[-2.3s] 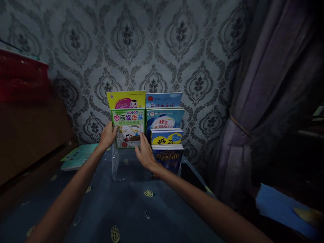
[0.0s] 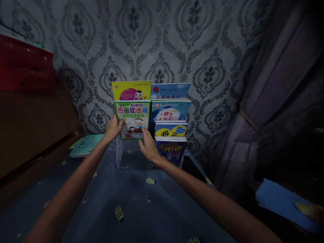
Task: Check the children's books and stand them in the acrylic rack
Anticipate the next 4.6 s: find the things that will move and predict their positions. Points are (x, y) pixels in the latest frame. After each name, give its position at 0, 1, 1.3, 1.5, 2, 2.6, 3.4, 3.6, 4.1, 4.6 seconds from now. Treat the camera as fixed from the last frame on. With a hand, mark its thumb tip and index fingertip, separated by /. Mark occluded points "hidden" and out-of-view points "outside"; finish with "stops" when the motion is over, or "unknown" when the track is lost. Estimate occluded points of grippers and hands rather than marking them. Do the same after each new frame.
thin teal book: (87, 144) (87, 144) (87, 144) (87, 144) (87, 144) (87, 144) (89, 144) (88, 145) (85, 160) (81, 191)
left hand: (121, 121)/(121, 119) (121, 120)/(121, 116) (120, 121)/(121, 117) (120, 121)/(121, 117) (120, 122)/(121, 116) (120, 125)/(119, 118) (95, 153)/(93, 147) (91, 154)/(93, 148) (81, 178)/(86, 173) (63, 227)/(80, 210)

